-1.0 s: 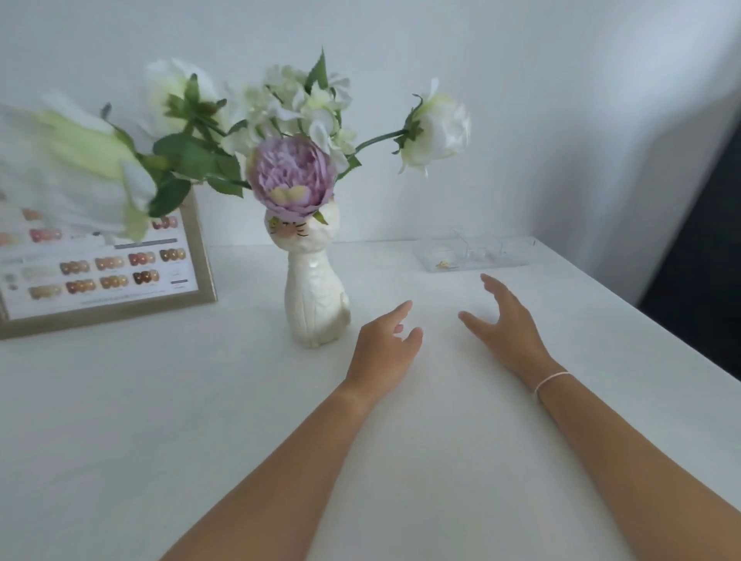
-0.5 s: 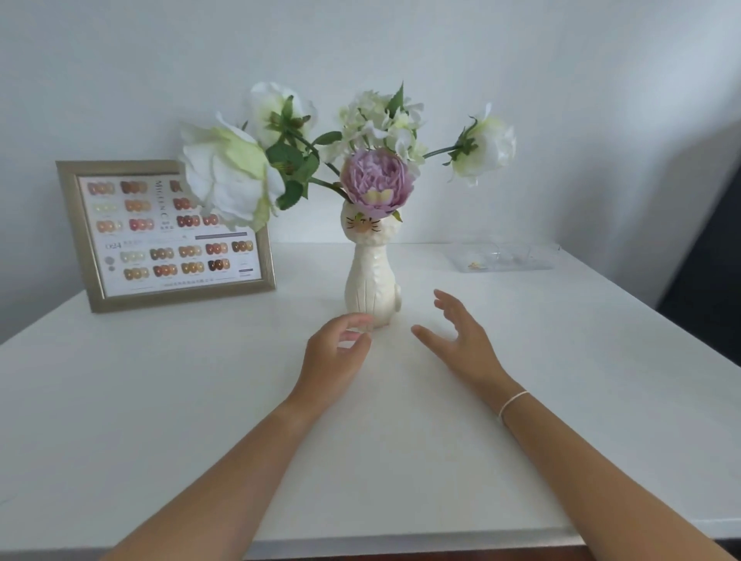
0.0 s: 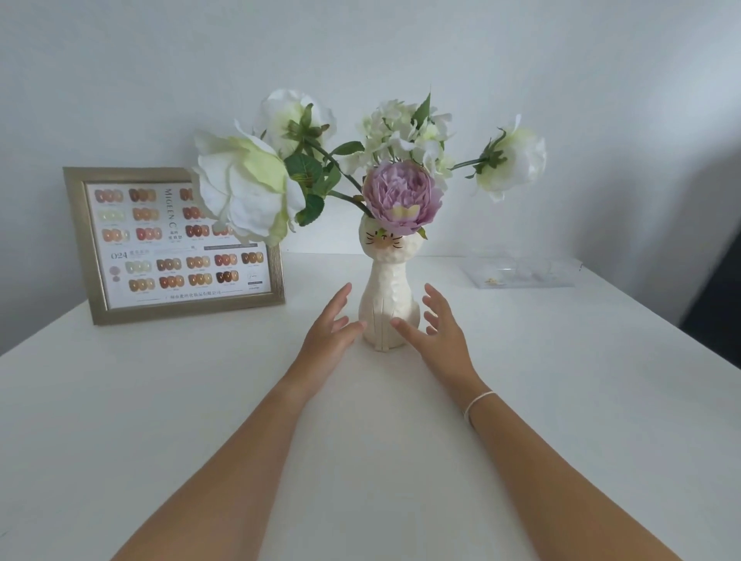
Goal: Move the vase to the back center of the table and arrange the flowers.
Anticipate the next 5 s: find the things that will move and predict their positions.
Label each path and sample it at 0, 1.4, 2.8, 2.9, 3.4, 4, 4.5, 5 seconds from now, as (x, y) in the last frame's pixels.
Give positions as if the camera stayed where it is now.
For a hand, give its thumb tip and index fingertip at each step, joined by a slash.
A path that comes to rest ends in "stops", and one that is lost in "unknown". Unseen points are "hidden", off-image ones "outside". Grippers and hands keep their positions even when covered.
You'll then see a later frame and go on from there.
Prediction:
white cat-shaped vase with flowers: (389, 289) (401, 242) stops
large white rose: (245, 185) (308, 146) (317, 166) (319, 167) (330, 167) (355, 137) (361, 154) (362, 155)
small white rose: (511, 160) (497, 137) (480, 147) (480, 148) (476, 145) (476, 145) (476, 145) (453, 145)
small white rose: (296, 120) (333, 97) (331, 120) (330, 120) (330, 114) stops
left hand: (369, 322)/(356, 280) (395, 263)/(386, 236) (395, 267)/(381, 241) (393, 265)/(379, 240) (339, 198)/(298, 190) (351, 143)/(325, 123) (357, 155)/(343, 132) (356, 153)/(343, 131)
right hand: (390, 317)/(423, 281) (401, 264)/(413, 243) (401, 264)/(411, 244) (401, 265)/(411, 243) (407, 265)/(423, 245) (442, 236)/(460, 225) (479, 150)/(502, 162) (468, 142)/(465, 145)

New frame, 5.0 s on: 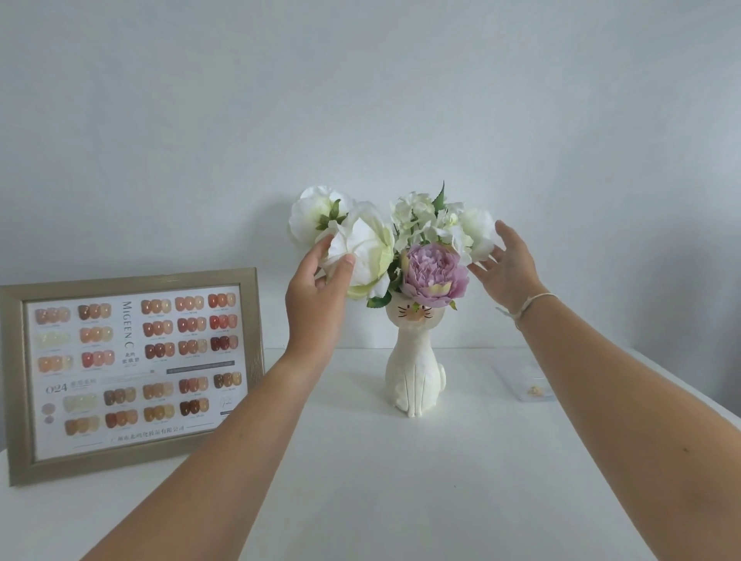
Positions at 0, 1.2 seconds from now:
small white rose: (474, 232) (456, 228)
left hand: (351, 256)/(336, 229) (281, 179)/(319, 196)
right hand: (491, 227)/(487, 229) (466, 230)/(471, 222)

